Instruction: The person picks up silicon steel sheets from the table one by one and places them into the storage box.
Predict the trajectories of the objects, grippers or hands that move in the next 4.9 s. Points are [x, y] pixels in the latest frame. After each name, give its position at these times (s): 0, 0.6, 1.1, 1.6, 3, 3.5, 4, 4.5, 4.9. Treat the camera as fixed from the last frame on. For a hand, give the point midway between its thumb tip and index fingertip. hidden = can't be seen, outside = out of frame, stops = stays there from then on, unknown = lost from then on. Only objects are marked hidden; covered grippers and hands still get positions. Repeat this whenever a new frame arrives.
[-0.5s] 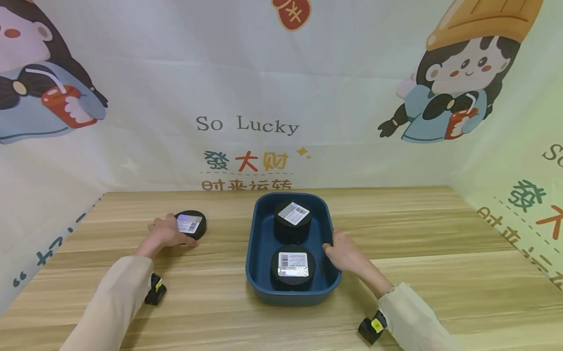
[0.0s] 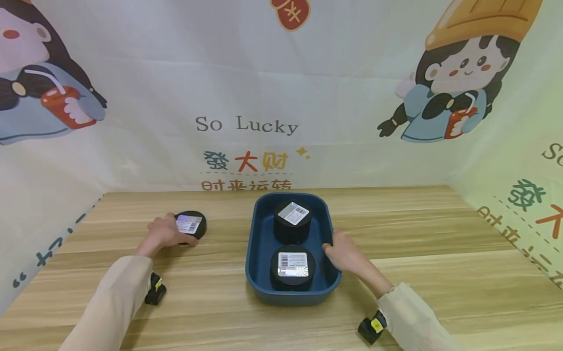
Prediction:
round black container with white barcode label: [189, 225] [188, 221] [187, 212] [192, 206] [246, 219] [263, 229] [277, 240] [284, 248] [287, 252]
left hand: [185, 228] [186, 224] [184, 211] [192, 205] [243, 217] [258, 225] [271, 236] [278, 242] [280, 246]

